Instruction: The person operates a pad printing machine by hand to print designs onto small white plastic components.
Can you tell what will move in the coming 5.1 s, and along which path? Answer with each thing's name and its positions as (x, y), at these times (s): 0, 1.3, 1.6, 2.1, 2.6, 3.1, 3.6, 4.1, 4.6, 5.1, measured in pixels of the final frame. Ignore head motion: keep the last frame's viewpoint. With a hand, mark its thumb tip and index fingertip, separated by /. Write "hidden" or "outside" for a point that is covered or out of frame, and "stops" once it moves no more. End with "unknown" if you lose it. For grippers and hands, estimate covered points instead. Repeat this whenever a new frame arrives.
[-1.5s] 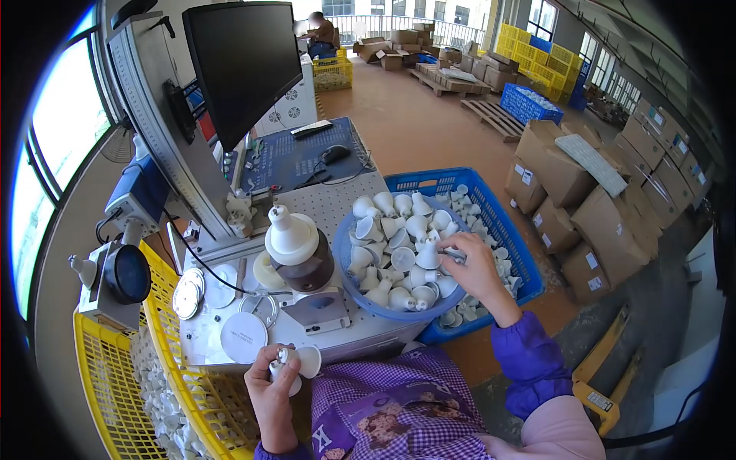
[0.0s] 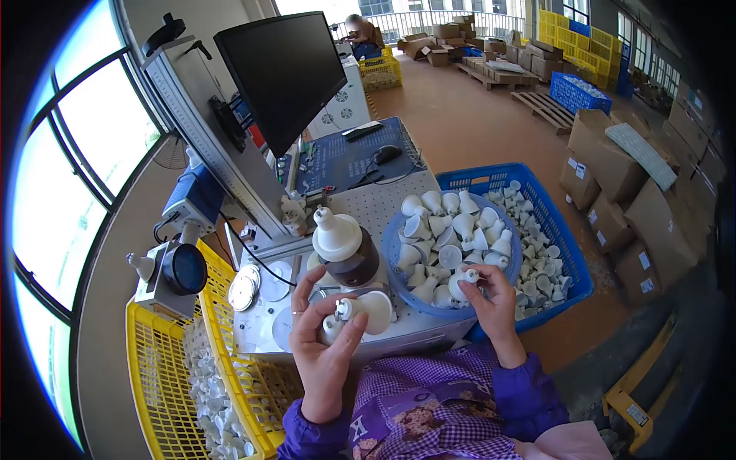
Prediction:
pair of white plastic bulb housings: (357, 316) (280, 350) (285, 354) (294, 358) (284, 367) (201, 385) hidden hidden hidden hidden
white plastic bulb housing: (331, 229) (304, 330) (310, 334) (316, 337) (300, 346) (203, 368) hidden hidden hidden hidden
white plastic bulb housing: (462, 284) (334, 228) (334, 228) (332, 229) (332, 228) (332, 228) (332, 228) (332, 228) (332, 228) (304, 302)
white plastic bulb housing: hidden hidden hidden hidden (466, 274) (466, 274) (452, 271) (458, 259) (448, 256) (326, 226)
left hand: (364, 317)/(351, 300) (290, 335)/(286, 324) (294, 338)/(291, 325) (302, 342)/(299, 329) (288, 349)/(287, 339) (191, 374)/(190, 368) (210, 391)/(207, 392) (264, 357)/(255, 352) (327, 236)/(305, 218) (294, 301)/(285, 286)
right hand: (461, 283)/(468, 269) (316, 231)/(327, 212) (321, 228)/(327, 212) (325, 224)/(319, 216) (415, 194)/(413, 182) (482, 284)/(479, 269) (454, 276)/(454, 262) (460, 261)/(462, 248) (445, 255)/(454, 241) (317, 227)/(333, 209)

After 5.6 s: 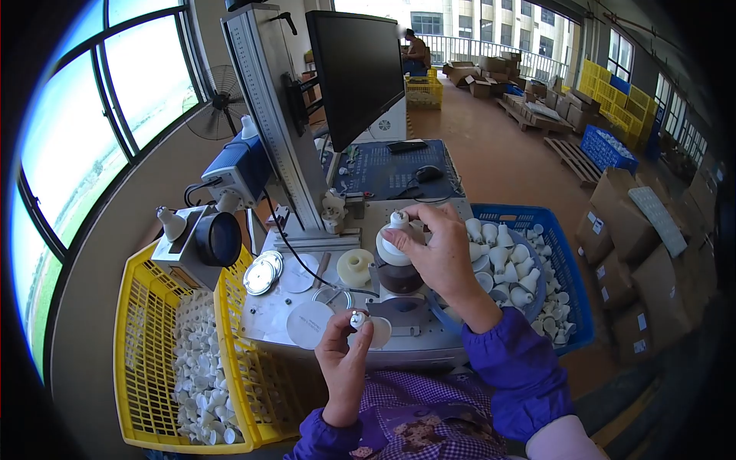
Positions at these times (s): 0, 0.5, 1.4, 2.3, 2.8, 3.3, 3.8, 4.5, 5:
white plastic bulb housing: (367, 329) (379, 340) (385, 355) (396, 361) (358, 307) (365, 227) (330, 310) (304, 349) (327, 373)
white plastic bulb housing: (398, 233) (399, 232) (399, 233) (399, 233) (399, 233) (389, 223) (362, 300) (332, 336) (353, 358)
white plastic bulb housing: hidden hidden hidden (497, 302) (500, 296) (451, 244) (398, 232) stops
left hand: (367, 325)/(362, 315) (379, 337)/(374, 325) (386, 348)/(382, 338) (396, 353)/(395, 345) (387, 292)/(374, 296) (400, 223)/(380, 209) (361, 302)/(347, 287) (329, 336)/(320, 325) (350, 358)/(343, 349)
right hand: (385, 235)/(402, 218) (383, 228)/(412, 226) (501, 284)/(502, 282) (501, 304)/(498, 290) (499, 296)/(499, 283) (452, 246)/(453, 229) (392, 234)/(401, 213) (464, 243)/(462, 232) (486, 332)/(475, 320)

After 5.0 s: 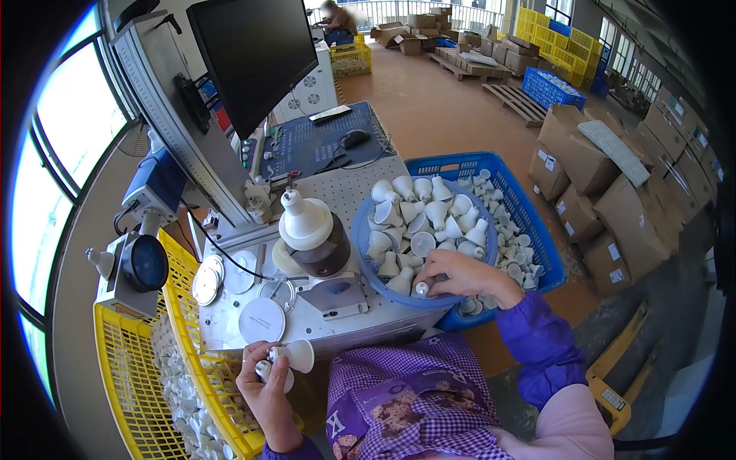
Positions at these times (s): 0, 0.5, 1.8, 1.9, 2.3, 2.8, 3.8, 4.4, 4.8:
white plastic bulb housing: (274, 375) (304, 375) (137, 379) (153, 393) hidden hidden hidden hidden hidden
white plastic bulb housing: (294, 355) (329, 358) (144, 367) (157, 382) hidden hidden hidden hidden hidden
white plastic bulb housing: (300, 214) (300, 214) (153, 356) (165, 372) hidden hidden hidden hidden hidden
white plastic bulb housing: (423, 286) (426, 271) (295, 214) (294, 217) (298, 215) (301, 215) (301, 215) (301, 215) (301, 208)
white plastic bulb housing: hidden hidden hidden hidden hidden hidden (399, 278) (420, 255) (378, 218)
left hand: (286, 357)/(278, 349) (322, 361)/(312, 352) (134, 359)/(133, 354) (148, 375)/(147, 372) (183, 393)/(184, 398) (191, 393)/(191, 398) (175, 397)/(168, 393) (289, 320)/(273, 307) (306, 208)/(284, 191)
right hand: (436, 298)/(421, 286) (428, 275)/(424, 256) (295, 214)/(297, 191) (292, 217)/(294, 192) (299, 214)/(290, 197) (323, 218)/(316, 192) (399, 278)/(396, 264) (418, 253)/(415, 243) (380, 212)/(381, 196)

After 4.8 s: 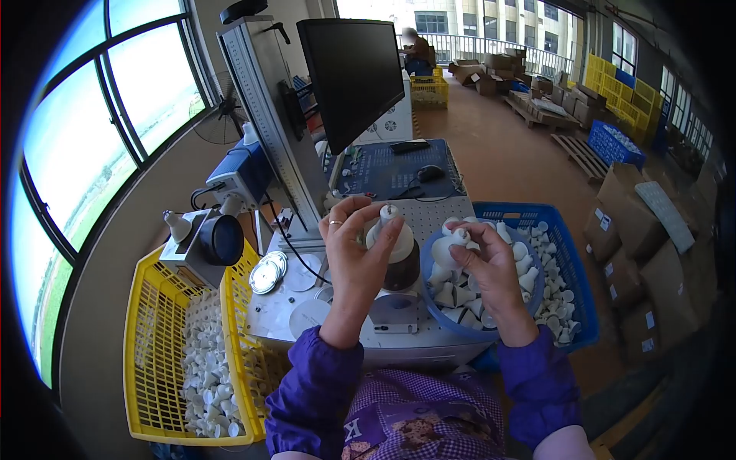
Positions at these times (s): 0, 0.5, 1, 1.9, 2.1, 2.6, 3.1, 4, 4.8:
white plastic bulb housing: (390, 227) (349, 292) (386, 332) (436, 380) (435, 381) (415, 368) (364, 328) (320, 313) (345, 342)
white plastic bulb housing: (451, 248) (387, 232) (388, 232) (388, 233) (388, 233) (388, 233) (388, 233) (348, 297) (370, 332)
white plastic bulb housing: hidden hidden hidden (451, 228) (457, 229) (462, 262) (464, 272) (388, 232) (388, 233)
left hand: (398, 227)/(380, 210) (340, 289)/(336, 275) unknown
right hand: (456, 243)/(459, 230) (380, 230)/(386, 214) (381, 230)/(389, 216) (461, 239)/(452, 230) (463, 238)/(458, 228) (464, 263)/(472, 250) (465, 268)/(471, 261) (375, 231)/(392, 215) (445, 202)/(448, 194)

